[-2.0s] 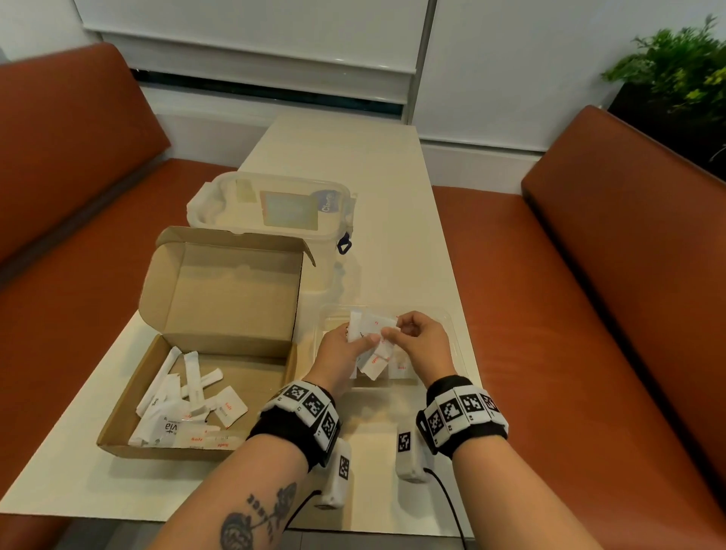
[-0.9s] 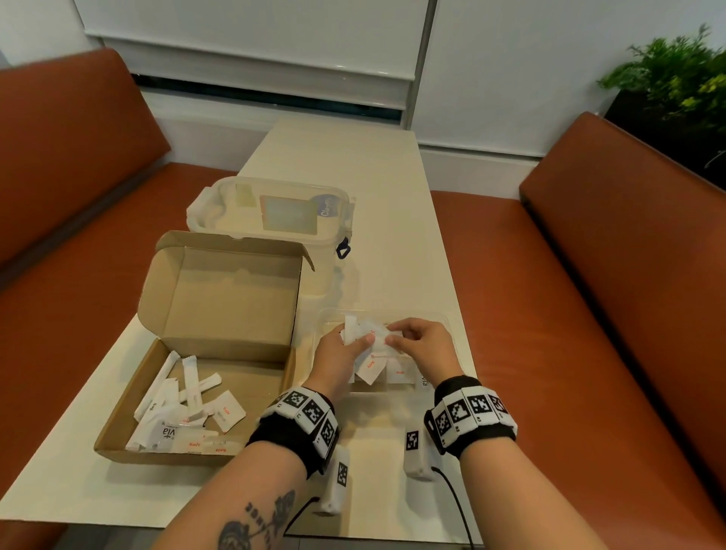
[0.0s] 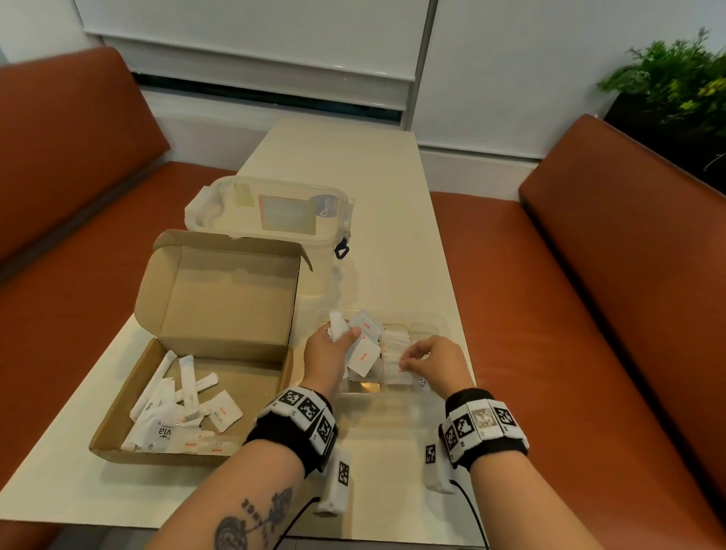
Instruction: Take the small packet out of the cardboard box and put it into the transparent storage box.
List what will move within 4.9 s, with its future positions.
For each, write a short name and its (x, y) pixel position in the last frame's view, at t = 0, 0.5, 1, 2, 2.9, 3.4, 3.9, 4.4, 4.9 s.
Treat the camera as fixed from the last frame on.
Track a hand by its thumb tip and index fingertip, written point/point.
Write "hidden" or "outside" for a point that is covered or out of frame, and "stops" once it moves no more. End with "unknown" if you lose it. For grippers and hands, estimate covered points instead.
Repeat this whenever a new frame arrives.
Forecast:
bunch of white packets: (358, 341) (359, 342) (361, 343) (362, 349) (357, 345) (349, 334) stops
white packet with orange print: (363, 357) (364, 358) (365, 361) (366, 364) (363, 359) (360, 346) (397, 339) (394, 363) hidden
small white packet: hidden hidden hidden (390, 338) (395, 363) hidden hidden hidden hidden
left hand: (358, 328)/(356, 328) (359, 330)/(357, 331) (363, 331)/(361, 332) (370, 331)/(368, 326) (363, 325)/(362, 319) (358, 317)/(356, 312) (351, 319)/(356, 317) stops
right hand: (402, 364)/(403, 365) (399, 376)/(401, 371) (392, 361)/(396, 357) (396, 338)/(398, 336) (397, 374)/(405, 368) (369, 336)/(378, 350) (405, 334)/(406, 337) (394, 365)/(392, 364) (399, 374)/(405, 369)

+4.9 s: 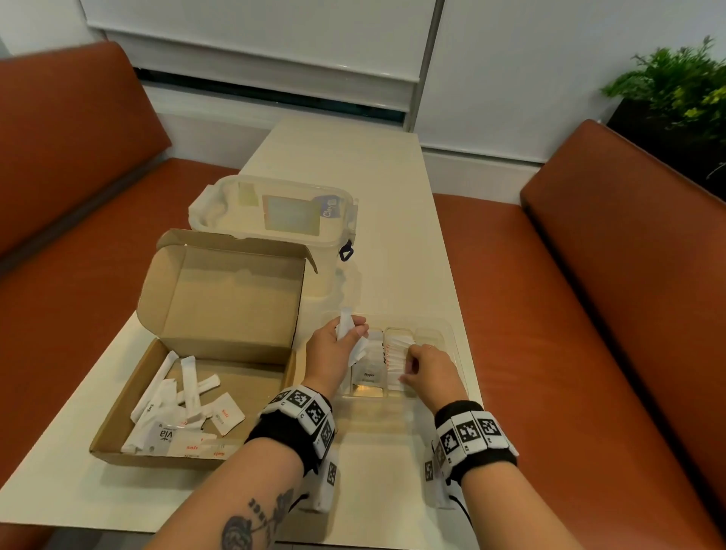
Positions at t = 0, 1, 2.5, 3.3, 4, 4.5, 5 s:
white packet with black print: hidden (374, 335) (368, 357) hidden hidden hidden hidden
left hand: (363, 324)/(366, 322) (348, 320)/(357, 323) (351, 314)/(350, 307) (351, 318)/(351, 311) (352, 319)/(353, 312) (348, 318)/(357, 314) (356, 324)/(364, 318)
right hand: (402, 378)/(409, 373) (387, 333)/(393, 336) (375, 366)/(378, 358) (368, 371)/(372, 367) (373, 366)/(376, 366) (364, 334)/(365, 345) (383, 339)/(381, 341)

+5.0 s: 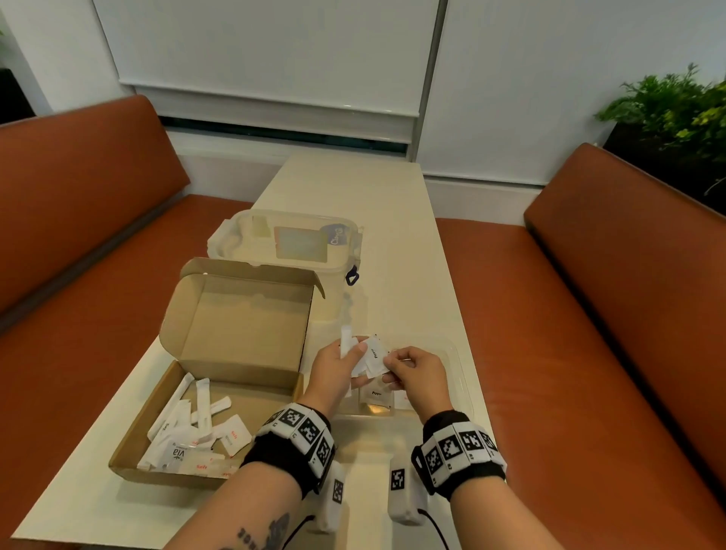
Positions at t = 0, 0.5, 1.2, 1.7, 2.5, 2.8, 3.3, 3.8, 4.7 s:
bunch of white packets: (362, 355) (371, 355) (349, 354) (347, 355) (359, 361) (356, 359) (343, 352) (344, 352) (352, 355)
white packet with black print: (375, 355) (394, 340) (383, 369) (376, 391) hidden hidden hidden hidden hidden
white packet with black print: hidden hidden hidden hidden (370, 365) (376, 354) (376, 387) hidden hidden
left hand: (362, 345)/(370, 339) (374, 353)/(377, 340) (348, 352)/(352, 341) (345, 353)/(349, 339) (362, 358)/(367, 349) (366, 360)/(368, 355) (353, 346)/(355, 340) (355, 347)/(358, 340) (358, 340)/(374, 341)
right hand: (388, 359)/(386, 361) (407, 347)/(405, 351) (395, 375)/(394, 364) (383, 384)/(383, 381) (372, 355)/(367, 350) (384, 351)/(389, 353) (375, 383)/(381, 384) (378, 390)/(379, 386) (363, 364)/(367, 358)

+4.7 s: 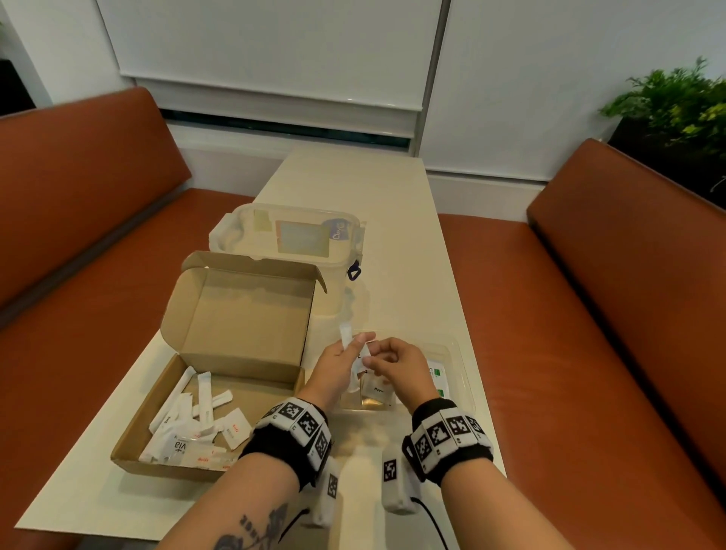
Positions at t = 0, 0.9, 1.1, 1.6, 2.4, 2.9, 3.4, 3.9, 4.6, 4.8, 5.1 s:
bunch of white packets: (354, 349) (359, 347) (342, 344) (340, 341) hidden hidden hidden hidden hidden hidden hidden
white stick packet: hidden hidden hidden hidden (340, 333) (360, 325) (351, 334) hidden hidden hidden hidden
white packet with black print: (363, 357) (374, 364) (376, 380) (375, 387) hidden hidden hidden hidden hidden hidden hidden
left hand: (360, 335)/(376, 336) (370, 349)/(374, 348) (358, 338)/(363, 343) (353, 336)/(362, 342) (338, 313)/(349, 319) (331, 320)/(343, 323) (339, 324)/(354, 327) (316, 360)/(330, 325) stops
right hand: (365, 359)/(369, 353) (384, 358)/(379, 356) (380, 377)/(383, 379) (387, 385)/(383, 382) (359, 350)/(361, 348) (377, 326)/(382, 318) (358, 345)/(368, 343) (361, 377)/(357, 375) (365, 372)/(360, 368) (354, 381)/(351, 370) (351, 376)/(352, 358)

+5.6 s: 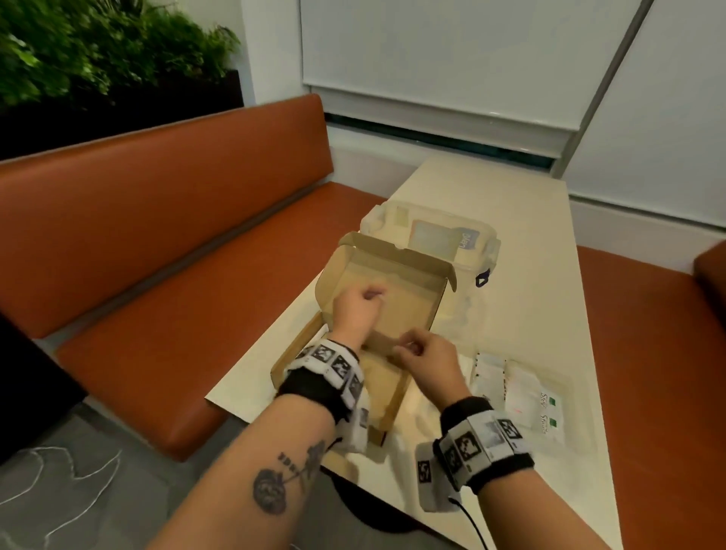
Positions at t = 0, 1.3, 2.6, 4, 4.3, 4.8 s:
bunch of small white packets: hidden (312, 370) (318, 364) (405, 337) (456, 351) (470, 353)
white packet with orange print: hidden hidden hidden (434, 358) (478, 372) (519, 387)
left hand: (378, 296)/(385, 290) (291, 335)/(298, 340) (288, 336)/(296, 339) (418, 332)/(423, 334) (474, 364)/(474, 351) (491, 359)/(487, 347)
right hand: (394, 348)/(396, 351) (304, 385)/(312, 366) (308, 370)/(316, 353) (426, 329)/(450, 313) (480, 339)/(490, 330) (521, 382)/(523, 386)

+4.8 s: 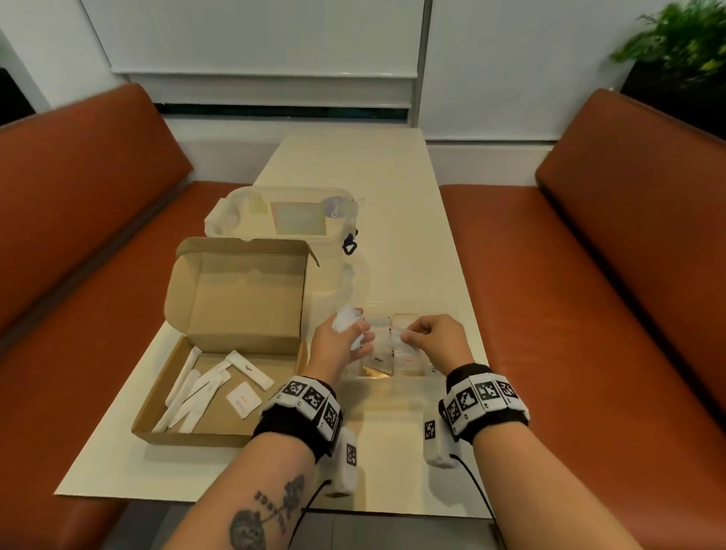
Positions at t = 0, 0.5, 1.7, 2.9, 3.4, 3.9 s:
bunch of small white packets: (348, 324) (374, 333) (363, 324) (361, 318) (359, 322) (358, 326)
left hand: (367, 324)/(364, 312) (389, 336)/(387, 324) (377, 319)/(378, 312) (366, 313)/(377, 307) (370, 325)/(375, 310) (366, 319)/(371, 310)
right hand: (402, 334)/(405, 337) (404, 326)/(401, 329) (411, 351)/(411, 355) (362, 333)/(371, 322) (367, 337)/(379, 330) (380, 333)/(387, 333)

